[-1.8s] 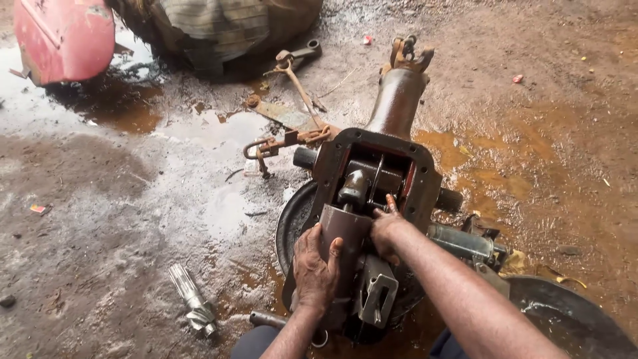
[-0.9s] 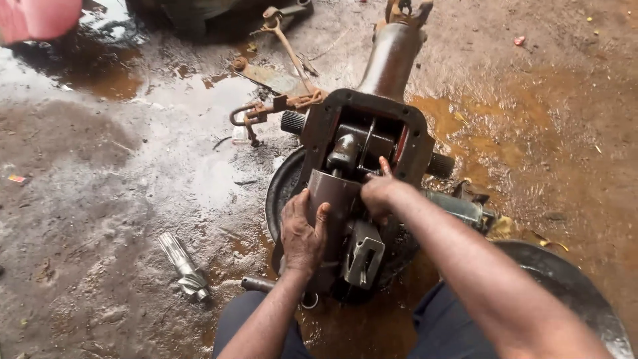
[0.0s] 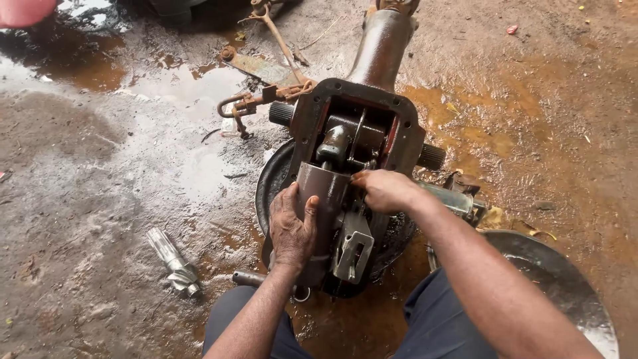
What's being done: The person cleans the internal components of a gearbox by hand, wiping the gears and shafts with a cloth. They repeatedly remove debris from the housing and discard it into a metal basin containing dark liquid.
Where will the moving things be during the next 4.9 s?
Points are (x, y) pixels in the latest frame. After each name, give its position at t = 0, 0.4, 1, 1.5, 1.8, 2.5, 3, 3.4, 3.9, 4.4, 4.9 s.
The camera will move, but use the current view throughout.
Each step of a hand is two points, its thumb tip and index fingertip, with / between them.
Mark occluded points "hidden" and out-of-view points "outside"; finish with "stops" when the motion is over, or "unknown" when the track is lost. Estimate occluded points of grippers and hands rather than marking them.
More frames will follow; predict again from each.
right hand: (382, 193)/(358, 182) (372, 204)/(370, 207) (379, 215)/(376, 211) (377, 216)/(373, 211) (377, 215)/(371, 210) (374, 220)/(369, 211) (372, 220)/(371, 210) (372, 217)/(371, 213) (372, 222)/(371, 213) (376, 222)/(374, 213) (377, 202)/(363, 193)

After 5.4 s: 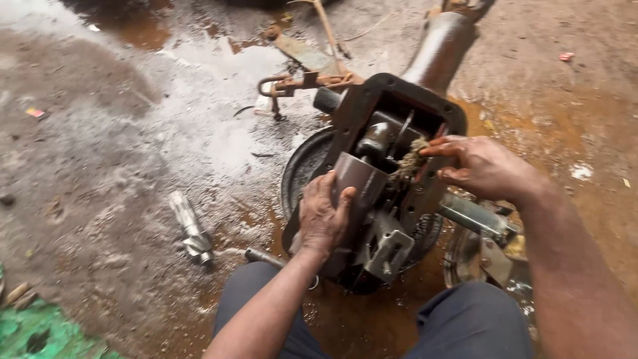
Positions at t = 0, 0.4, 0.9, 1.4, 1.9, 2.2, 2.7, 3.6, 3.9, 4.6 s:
dirty brown cleaning rag: (410, 161) hidden hidden hidden hidden (409, 159) (394, 178) hidden hidden hidden
right hand: (436, 181)/(421, 156) (413, 206)/(394, 192) (400, 211)/(400, 212) (408, 209)/(402, 213) (427, 186)/(396, 167) (439, 168)/(420, 150) (413, 192)/(399, 176) (403, 211)/(403, 214) (406, 220)/(403, 216) (404, 216)/(401, 212)

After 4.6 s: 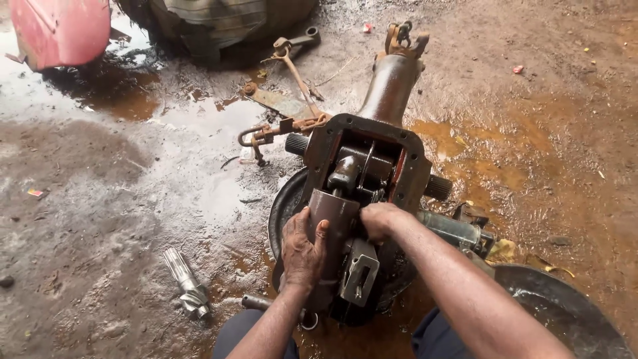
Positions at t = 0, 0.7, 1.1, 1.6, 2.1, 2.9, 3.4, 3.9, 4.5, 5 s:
dirty brown cleaning rag: hidden (378, 160) (410, 156) (416, 156) (393, 178) (468, 191) (579, 325) outside outside outside
left hand: (326, 224)/(307, 209) (325, 220)/(306, 205) (324, 217)/(303, 205) (321, 217)/(299, 203) (321, 218)/(300, 204) (319, 220)/(300, 206) (314, 217)/(293, 207) (308, 217)/(287, 211) (311, 215)/(294, 205) (323, 216)/(301, 203)
right hand: (383, 239)/(380, 235) (407, 167)/(392, 148) (446, 151)/(438, 133) (441, 150)/(432, 130) (390, 200)/(402, 170) (499, 188)/(500, 176) (616, 326)/(591, 305) outside/(615, 349) outside outside

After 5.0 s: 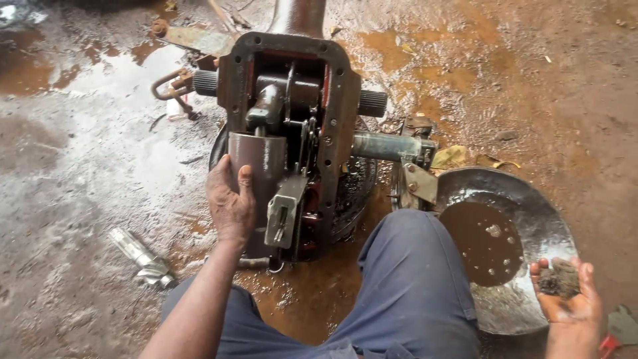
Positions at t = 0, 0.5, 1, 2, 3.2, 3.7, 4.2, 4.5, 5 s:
dirty brown cleaning rag: (559, 279) (554, 282) (532, 277) (549, 279) hidden hidden (599, 263) (609, 235) (395, 149)
left hand: (250, 169)/(228, 159) (248, 170)/(228, 159) (247, 166)/(225, 156) (256, 167)/(235, 155) (259, 170)/(237, 159) (262, 176)/(240, 163) (266, 176)/(244, 162) (265, 173)/(242, 160) (264, 171)/(240, 160)
right hand: (579, 263)/(574, 264) (565, 264)/(561, 264) (565, 253)/(553, 264) (566, 258)/(558, 267) (601, 269)/(585, 279) (577, 264)/(581, 260) (581, 259)/(598, 252) (608, 236)/(637, 227) (405, 149)/(418, 133)

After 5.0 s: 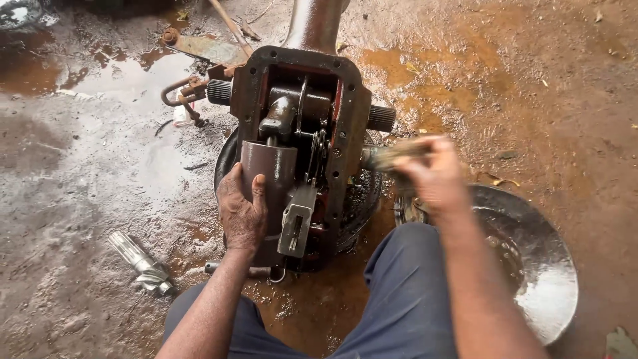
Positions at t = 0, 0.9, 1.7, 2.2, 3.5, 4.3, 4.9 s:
dirty brown cleaning rag: (393, 160) (330, 170) (336, 157) (312, 129) (304, 171) hidden hidden
right hand: (403, 159)/(415, 144) (344, 204)/(329, 183) (342, 163)/(355, 147) (317, 138)/(316, 136) (316, 165)/(303, 162) (321, 174)/(303, 174) (332, 169)/(320, 163)

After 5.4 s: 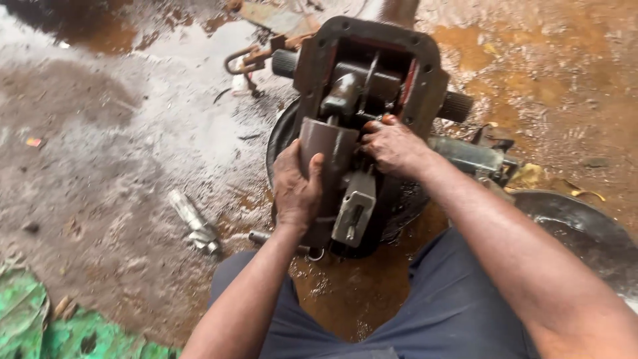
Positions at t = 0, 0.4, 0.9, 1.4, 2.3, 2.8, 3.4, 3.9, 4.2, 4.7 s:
right hand: (379, 156)/(368, 155) (361, 139)/(359, 134) (373, 153)/(364, 156) (355, 158)/(373, 174) (355, 170)/(375, 169) (364, 172)/(373, 176) (369, 171)/(377, 174) (361, 163)/(365, 170) (364, 167)/(376, 175) (358, 164)/(359, 169)

